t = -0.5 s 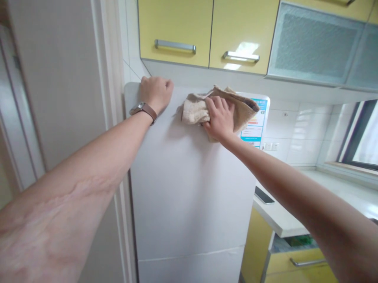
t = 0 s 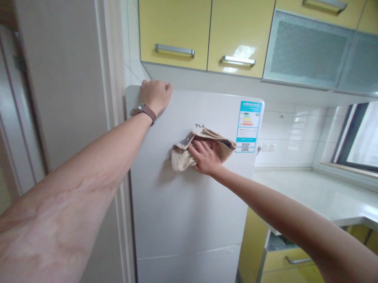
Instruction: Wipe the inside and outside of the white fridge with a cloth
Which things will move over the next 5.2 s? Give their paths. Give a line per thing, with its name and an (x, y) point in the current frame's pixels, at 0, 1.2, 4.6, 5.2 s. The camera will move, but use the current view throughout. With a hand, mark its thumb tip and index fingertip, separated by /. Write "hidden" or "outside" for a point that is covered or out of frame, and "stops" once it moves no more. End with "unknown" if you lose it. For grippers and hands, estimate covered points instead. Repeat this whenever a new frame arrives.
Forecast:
beige cloth with brown stripes: (201, 148) (222, 118) (250, 177) (223, 106)
right hand: (192, 157)/(188, 142) (207, 121)/(206, 110) (249, 177)/(250, 165) (211, 105)/(212, 99)

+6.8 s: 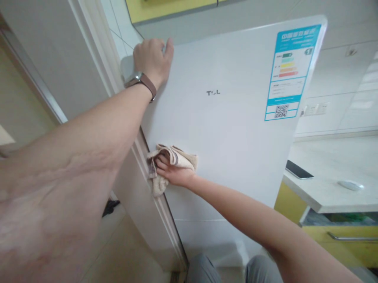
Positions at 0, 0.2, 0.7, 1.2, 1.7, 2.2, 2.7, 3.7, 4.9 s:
beige cloth with brown stripes: (170, 165) (183, 199) (229, 186) (256, 31) (242, 39) (297, 13) (293, 10) (305, 8) (306, 8)
right hand: (169, 185)/(160, 183) (176, 224)/(169, 213) (229, 189)/(219, 187) (242, 33)/(236, 26) (233, 39)/(231, 31) (285, 8)/(285, 12) outside/(283, 14) outside/(299, 5) outside/(300, 2)

